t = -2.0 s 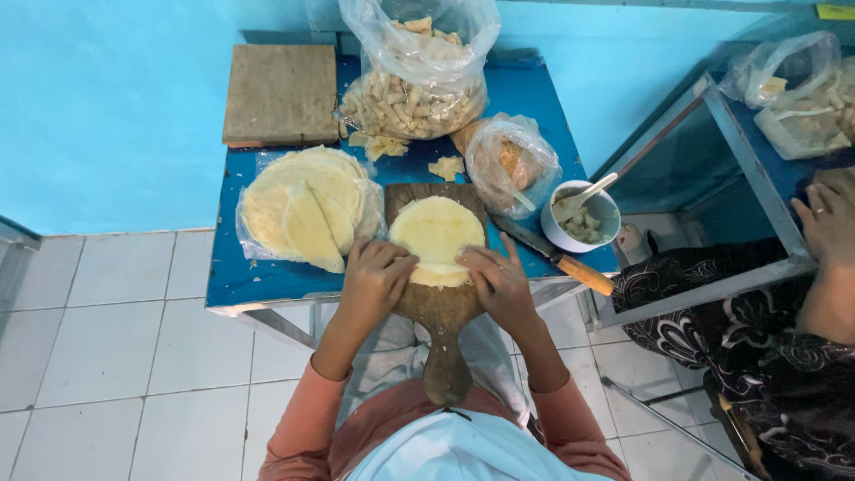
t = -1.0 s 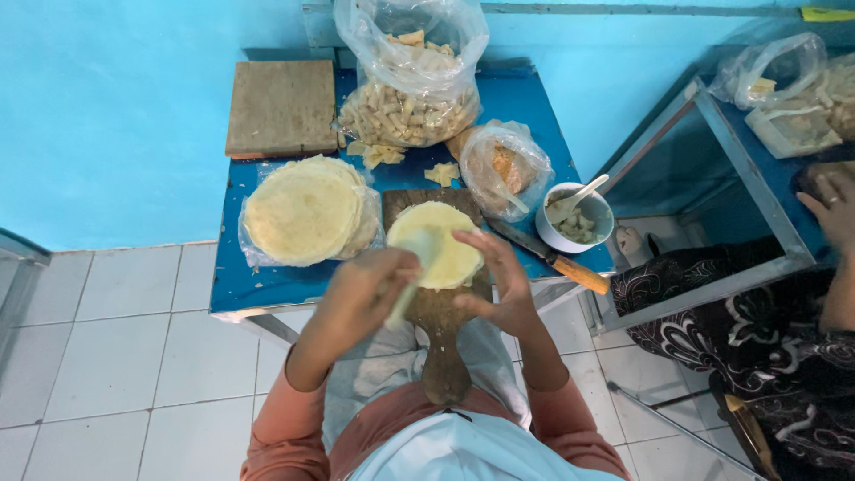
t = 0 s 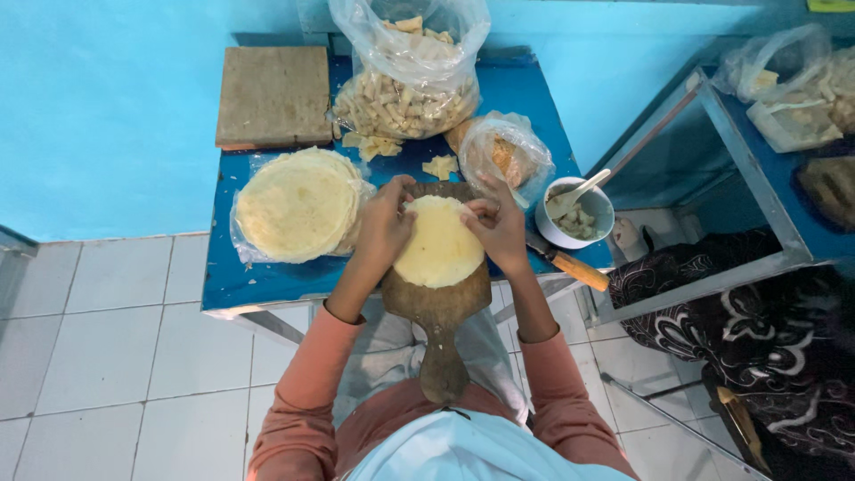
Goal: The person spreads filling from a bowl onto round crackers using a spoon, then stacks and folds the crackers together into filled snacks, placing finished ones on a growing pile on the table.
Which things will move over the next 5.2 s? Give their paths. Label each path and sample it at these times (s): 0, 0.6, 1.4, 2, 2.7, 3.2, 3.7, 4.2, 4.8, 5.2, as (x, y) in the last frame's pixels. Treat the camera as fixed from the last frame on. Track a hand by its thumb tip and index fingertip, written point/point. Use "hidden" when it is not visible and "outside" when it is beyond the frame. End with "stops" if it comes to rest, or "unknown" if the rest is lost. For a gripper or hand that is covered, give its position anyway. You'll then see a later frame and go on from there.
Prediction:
round pale yellow wrapper: (298, 206) (298, 206) (298, 206) (369, 252) (432, 295) (425, 306) (342, 236) (305, 216) stops
round pale yellow wrapper: hidden hidden hidden hidden hidden hidden (501, 288) (452, 276) stops
left hand: (411, 216)/(409, 183) (451, 280)/(448, 254) (352, 230)/(337, 205) (342, 253)/(341, 268) (397, 286)/(394, 287) (413, 287)/(403, 290) (299, 217)/(292, 207) (444, 308)/(435, 293) (427, 295)/(429, 293) (428, 300)/(431, 296)
right hand: (463, 218)/(479, 180) (467, 256)/(479, 217) (493, 294)/(501, 263) (468, 309)/(489, 282) (477, 303)/(500, 259) (469, 307)/(487, 275) (556, 278)/(576, 253) (458, 287)/(473, 258) (434, 309)/(458, 262) (434, 312)/(459, 265)

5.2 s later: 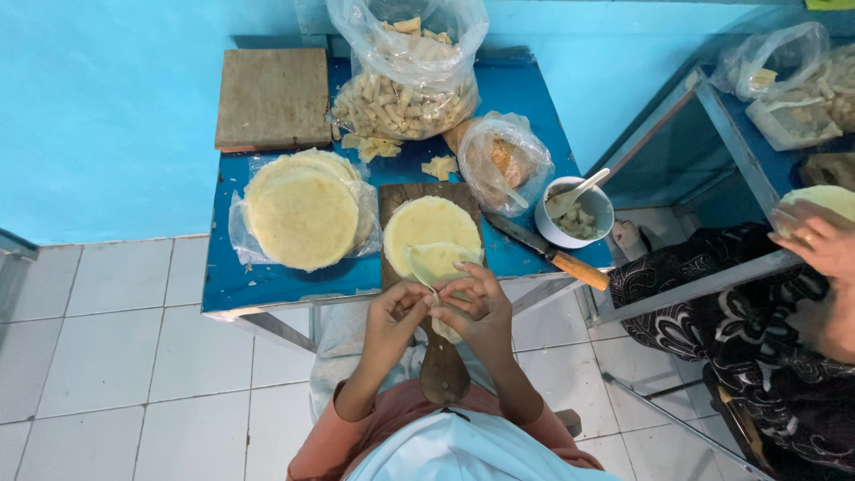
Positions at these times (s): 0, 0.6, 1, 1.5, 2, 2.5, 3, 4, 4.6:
round pale yellow wrapper: (448, 274) (453, 280) (448, 300) (449, 317) (446, 312) (444, 327) (451, 328) (469, 295) (542, 290)
round pale yellow wrapper: hidden hidden hidden hidden hidden hidden (431, 334) (396, 290) (324, 234)
left hand: (428, 301)/(432, 296) (434, 307)/(426, 295) (422, 301)/(410, 298) (423, 302)/(420, 301) (410, 283)/(403, 294) (435, 296)/(435, 289) (449, 294)/(432, 290) (350, 253)/(352, 254) (295, 197)/(282, 197)
right hand: (434, 313)/(459, 265) (448, 309)/(467, 275) (461, 294)/(474, 262) (464, 295)/(485, 255) (468, 300)/(489, 259) (454, 299)/(482, 253) (475, 294)/(488, 261) (509, 273)/(532, 243) (536, 266)/(562, 231)

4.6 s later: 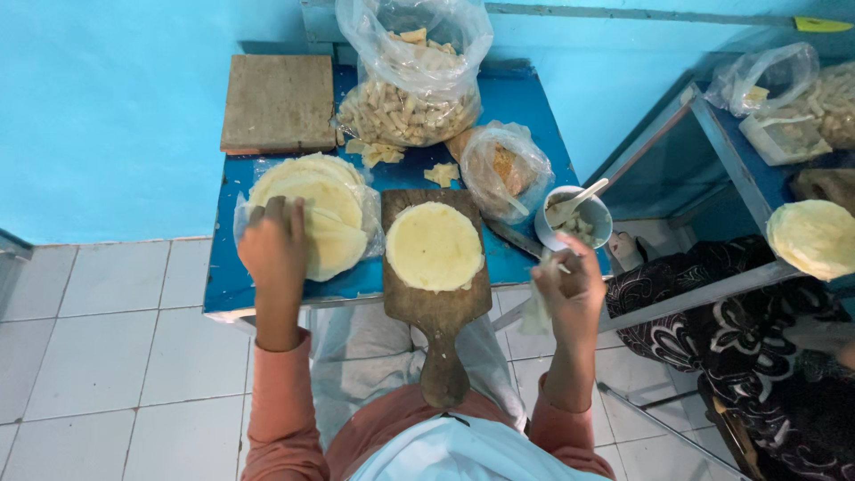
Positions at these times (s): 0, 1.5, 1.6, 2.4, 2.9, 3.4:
round pale yellow wrapper: (541, 297) (433, 241) (433, 241) (433, 241) hidden hidden
round pale yellow wrapper: (325, 238) (313, 232) (323, 238) (438, 289) (436, 246) (432, 246)
left hand: (297, 200)/(284, 200) (341, 247)/(343, 213) (321, 223)/(314, 192) (418, 291)/(401, 273) (409, 222)/(404, 205) (345, 220)/(337, 209)
right hand: (535, 273)/(561, 239) (484, 291)/(464, 273) (481, 286)/(464, 273) (465, 288)/(482, 235) (464, 227)/(479, 188) (470, 235)/(482, 204)

